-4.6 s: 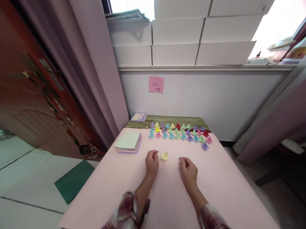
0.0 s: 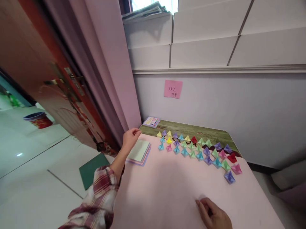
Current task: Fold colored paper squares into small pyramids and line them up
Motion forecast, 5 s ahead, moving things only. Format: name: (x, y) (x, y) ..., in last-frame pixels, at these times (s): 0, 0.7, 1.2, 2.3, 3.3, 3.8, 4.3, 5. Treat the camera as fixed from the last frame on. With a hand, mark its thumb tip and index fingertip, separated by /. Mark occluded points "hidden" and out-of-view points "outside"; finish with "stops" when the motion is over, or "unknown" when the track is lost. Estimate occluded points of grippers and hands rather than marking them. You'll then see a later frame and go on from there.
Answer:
light green paper square: (139, 150) (139, 150) (138, 149) (156, 153) (182, 195) (181, 187) (180, 185) (191, 183)
left hand: (141, 132)/(140, 132) (142, 165)/(140, 157) (139, 163)/(137, 156) (157, 167)/(162, 168) (167, 201)/(173, 196) (171, 188)/(173, 177) (180, 199)/(184, 200) (183, 198)/(182, 200)
right hand: (198, 203)/(201, 208) (199, 209)/(202, 212) (200, 208)/(202, 210) (201, 205)/(202, 207) (194, 214)/(191, 198) (194, 194)/(194, 189) (189, 188)/(194, 181) (198, 192)/(204, 181)

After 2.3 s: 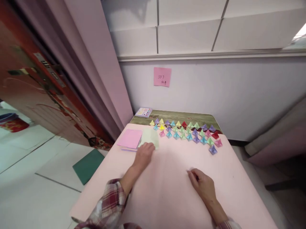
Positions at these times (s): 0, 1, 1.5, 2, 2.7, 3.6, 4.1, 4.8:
light green paper square: (150, 139) (175, 168) (174, 163) (173, 162) (182, 158) (178, 166) (178, 169) (178, 170)
left hand: (151, 150)/(156, 151) (162, 175)/(167, 171) (165, 165)/(167, 156) (173, 172)/(176, 172) (176, 170)/(175, 172) (173, 165)/(180, 163) (180, 170)/(180, 165) (179, 169)/(179, 164)
right hand: (190, 173)/(191, 175) (185, 181)/(182, 169) (185, 167)/(184, 163) (181, 164)/(184, 158) (187, 164)/(192, 156) (190, 167)/(193, 158) (194, 167)/(190, 157) (192, 173)/(189, 168)

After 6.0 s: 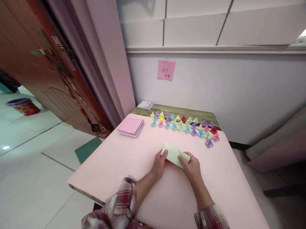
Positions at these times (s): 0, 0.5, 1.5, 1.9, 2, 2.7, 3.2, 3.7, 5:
light green paper square: (175, 156) (178, 155) (175, 152) (174, 152) (171, 150) (173, 155) (173, 155) (173, 156) (176, 160)
left hand: (167, 150)/(172, 148) (168, 152)/(173, 149) (173, 153)/(172, 153) (172, 151)/(172, 151) (171, 150)/(171, 150) (171, 152)/(173, 150) (172, 154)/(173, 154) (175, 155)/(175, 155) (175, 159)/(173, 162)
right hand: (180, 156)/(180, 156) (183, 155)/(183, 155) (177, 156)/(180, 150) (178, 156)/(180, 149) (183, 153)/(182, 149) (180, 158)/(178, 157) (180, 159)/(178, 162) (183, 155)/(181, 154) (180, 157)/(178, 161)

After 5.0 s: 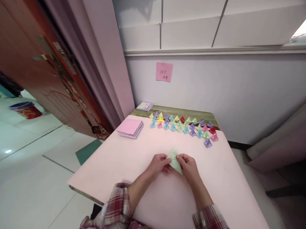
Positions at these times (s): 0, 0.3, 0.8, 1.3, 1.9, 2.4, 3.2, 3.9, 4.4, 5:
left hand: (173, 159)/(171, 162) (170, 155)/(168, 155) (174, 157)/(173, 157) stops
right hand: (178, 156)/(177, 161) (179, 155)/(178, 157) (174, 157)/(173, 157) (174, 158)/(173, 156) (175, 157)/(173, 156) (176, 157)/(174, 156) (176, 156)/(174, 156) (174, 158)/(173, 157) (172, 159)/(172, 158) (176, 158)/(174, 155)

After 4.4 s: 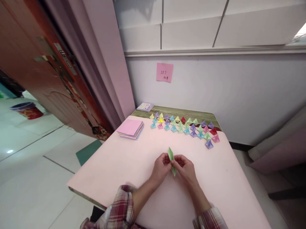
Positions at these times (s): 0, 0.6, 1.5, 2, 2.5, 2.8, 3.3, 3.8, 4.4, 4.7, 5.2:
left hand: (174, 162)/(172, 159) (173, 159)/(173, 159) (171, 160)/(175, 153) (173, 164)/(175, 156) (171, 158)/(172, 156) (168, 155)/(172, 155) (169, 163)/(170, 153) (169, 160)/(171, 156) (169, 156)/(169, 152) (172, 159)/(170, 160) (170, 154)/(170, 155)
right hand: (172, 161)/(173, 159) (177, 159)/(175, 157) (181, 160)/(179, 155) (179, 161)/(176, 156) (178, 158)/(177, 155) (180, 158)/(177, 155) (178, 160)/(177, 154) (178, 157)/(176, 157) (175, 159)/(176, 153) (174, 161)/(175, 153) (176, 161)/(174, 161)

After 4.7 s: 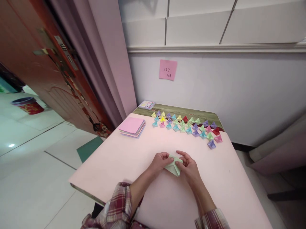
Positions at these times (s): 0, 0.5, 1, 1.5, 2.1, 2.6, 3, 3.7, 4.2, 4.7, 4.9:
light green paper square: (174, 165) (174, 159) (178, 160) (174, 158) (178, 162) (175, 163) (178, 156) (177, 156) (174, 155) (176, 161) (176, 162)
left hand: (174, 158)/(173, 159) (172, 154)/(172, 154) (179, 157)/(178, 158) (177, 159)/(171, 152) (177, 162)/(174, 161) (169, 153)/(170, 160) (175, 158)/(174, 158) (176, 158)/(174, 158) (175, 155)/(174, 159) (175, 159)/(176, 162) (175, 160)/(175, 164)
right hand: (176, 161)/(177, 152) (179, 160)/(177, 161) (179, 158)/(179, 154) (178, 160)/(178, 163) (181, 157)/(181, 160) (180, 159)/(181, 163) (184, 156)/(184, 158) (184, 156)/(183, 158) (180, 159)/(179, 160) (178, 160)/(175, 158) (179, 160)/(177, 161)

